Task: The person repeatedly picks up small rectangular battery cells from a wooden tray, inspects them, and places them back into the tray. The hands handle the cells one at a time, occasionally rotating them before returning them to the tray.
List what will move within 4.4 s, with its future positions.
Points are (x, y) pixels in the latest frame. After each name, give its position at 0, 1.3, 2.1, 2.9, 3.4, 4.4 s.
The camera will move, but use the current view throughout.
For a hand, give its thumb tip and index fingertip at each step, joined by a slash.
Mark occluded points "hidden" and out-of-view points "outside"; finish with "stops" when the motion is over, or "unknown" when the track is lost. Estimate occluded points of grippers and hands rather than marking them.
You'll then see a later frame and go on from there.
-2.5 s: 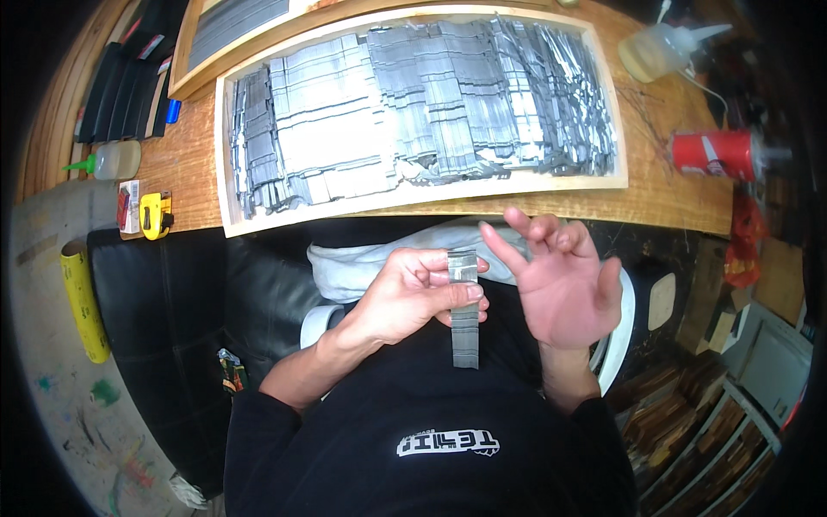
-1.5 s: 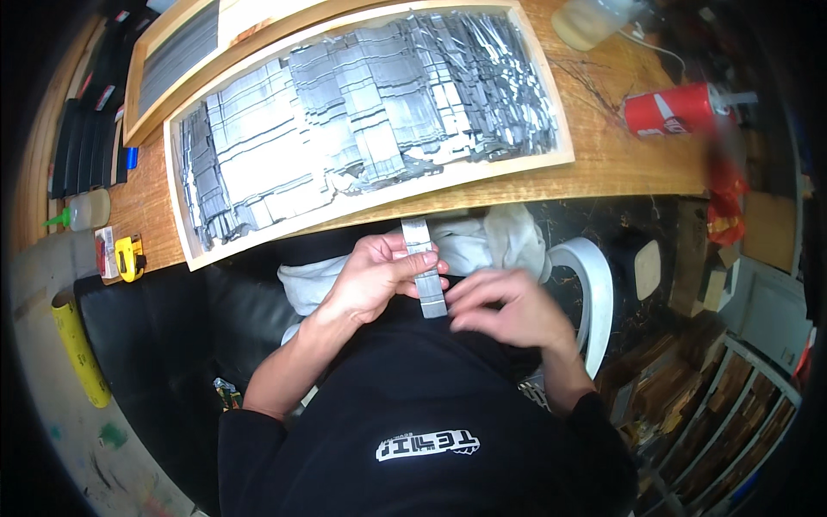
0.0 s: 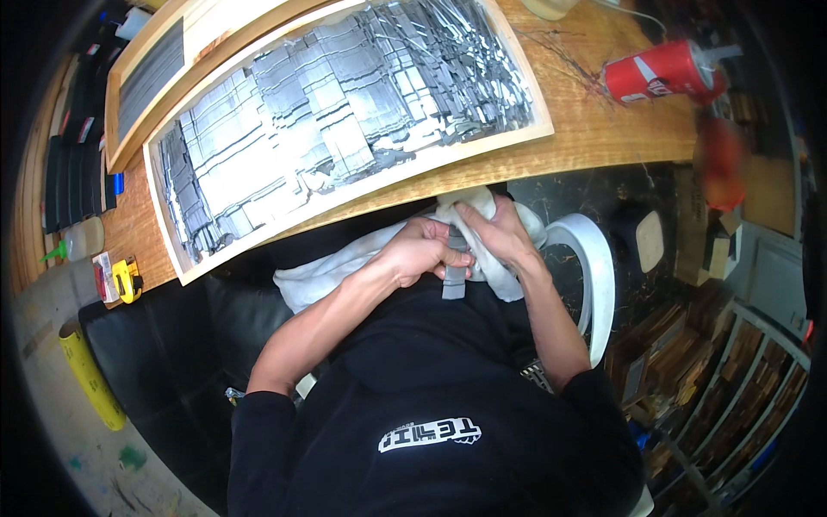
stack of thin grey strips: (455, 262) (435, 273) (423, 282) (406, 271) (413, 283) (455, 290)
white cloth towel: (420, 246) (394, 252) (357, 246) (357, 246) (357, 246) (395, 250)
left hand: (468, 258)/(469, 250) (448, 273)/(452, 269) (436, 290)/(443, 280) (421, 273)/(429, 255) (424, 287)/(431, 279) (468, 279)/(471, 274)
right hand: (459, 205)/(463, 193) (487, 185)/(482, 180) (496, 207)/(507, 189) (400, 231)/(392, 235) (414, 222)/(419, 229) (458, 218)/(462, 228)

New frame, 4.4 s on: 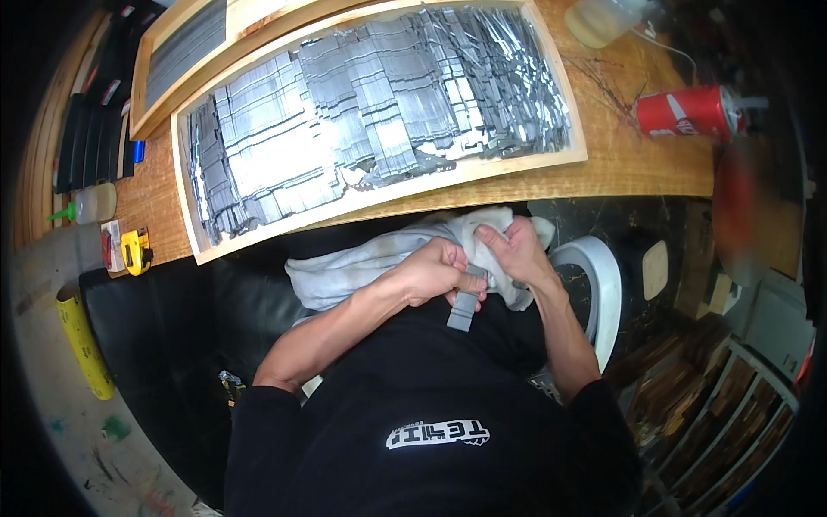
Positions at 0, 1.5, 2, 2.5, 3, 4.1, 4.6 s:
stack of thin grey strips: (468, 297) (456, 235) (432, 308) (402, 258) (375, 280) stops
white cloth towel: (413, 252) (347, 253) stops
left hand: (482, 288)/(485, 284) (452, 231)/(480, 208) (442, 291)/(444, 295) (408, 271)/(409, 264) (388, 285)/(387, 269) stops
right hand: (477, 228)/(480, 238) (451, 258)/(451, 217) (424, 273)/(420, 253) (397, 260)/(391, 247) (373, 286)/(363, 271) (379, 284)/(382, 274) (384, 283)/(383, 273)

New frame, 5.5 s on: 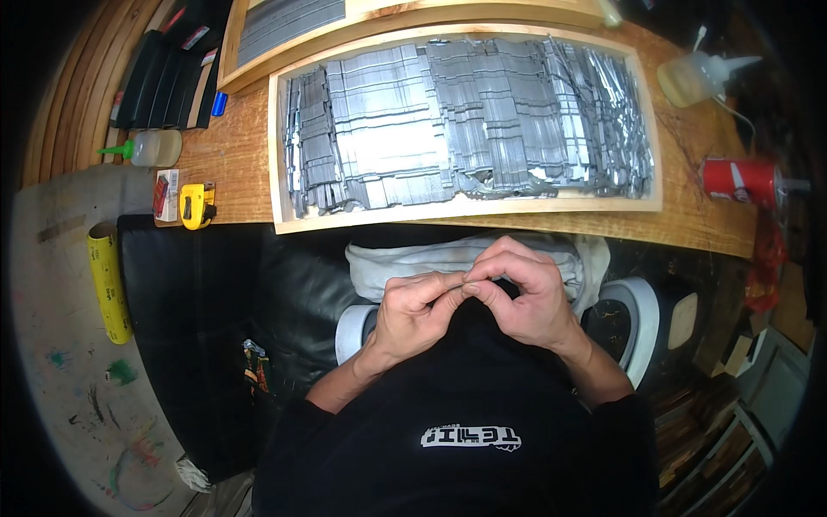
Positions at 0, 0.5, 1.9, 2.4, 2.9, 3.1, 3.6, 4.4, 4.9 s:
stack of thin grey strips: (461, 286) (453, 286) (540, 273) (490, 285) (475, 284) (474, 285) (474, 286) (475, 284) (507, 277)
left hand: (471, 290)/(473, 273) (468, 282)/(474, 270) (545, 301)/(553, 292) (499, 278)/(502, 277) (482, 291)/(484, 276) (481, 292)/(482, 280) (480, 292)/(487, 274) (485, 291)/(489, 273) (518, 274)/(534, 261)
right hand: (471, 287)/(472, 277) (611, 252)/(611, 253) (537, 278)/(541, 264) (491, 261)/(486, 255) (477, 290)/(473, 274) (477, 293)/(474, 279) (480, 289)/(483, 278) (488, 285)/(490, 277) (728, 184)/(728, 176)

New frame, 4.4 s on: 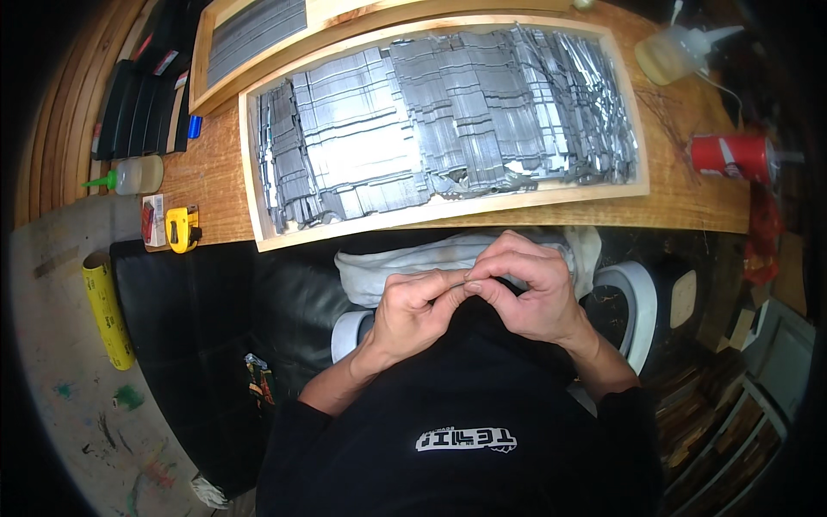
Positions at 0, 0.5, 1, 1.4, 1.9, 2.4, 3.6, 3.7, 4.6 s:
stack of thin grey strips: (463, 284) (492, 275) (547, 253) (529, 262) (475, 284) (448, 290) (451, 284) (454, 283) (463, 289)
left hand: (474, 290)/(476, 272) (504, 271)/(519, 257) (550, 249)/(570, 225) (529, 288)/(541, 271) (485, 271)/(489, 267) (463, 294)/(463, 277) (466, 288)/(468, 273) (466, 290)/(469, 274) (476, 296)/(479, 288)
right hand: (475, 284)/(476, 276) (717, 161)/(716, 152) (561, 256)/(569, 245) (524, 268)/(526, 255) (478, 252)/(467, 246) (450, 292)/(446, 279) (601, 235)/(609, 228) (702, 179)/(704, 172) (461, 297)/(459, 284)

